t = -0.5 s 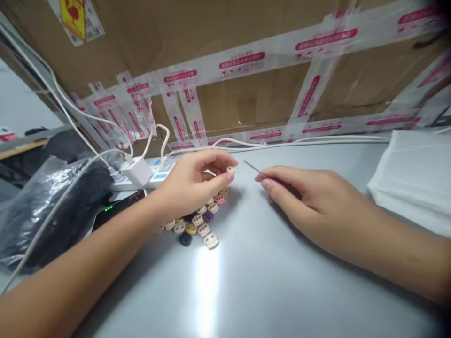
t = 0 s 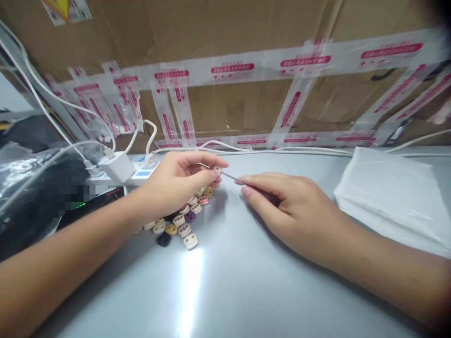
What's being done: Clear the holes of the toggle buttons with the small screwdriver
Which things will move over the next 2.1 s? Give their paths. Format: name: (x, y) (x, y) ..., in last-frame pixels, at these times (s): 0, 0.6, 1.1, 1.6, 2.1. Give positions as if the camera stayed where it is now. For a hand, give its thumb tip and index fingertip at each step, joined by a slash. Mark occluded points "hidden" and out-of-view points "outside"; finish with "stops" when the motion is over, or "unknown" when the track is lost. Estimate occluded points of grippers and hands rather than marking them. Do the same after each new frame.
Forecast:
small red-handled screwdriver: (243, 183) (256, 191) (251, 195) (262, 190) (245, 196)
cream toggle button: (217, 173) (220, 178) (223, 178) (221, 174) (230, 183)
left hand: (229, 187)/(232, 178) (228, 179)/(227, 177) (230, 180)/(228, 173) (229, 177)/(223, 168) (237, 181)/(235, 192)
right hand: (252, 199)/(239, 204) (251, 192)/(251, 212) (249, 198)/(238, 210) (251, 192)/(242, 196) (240, 195)/(238, 215)

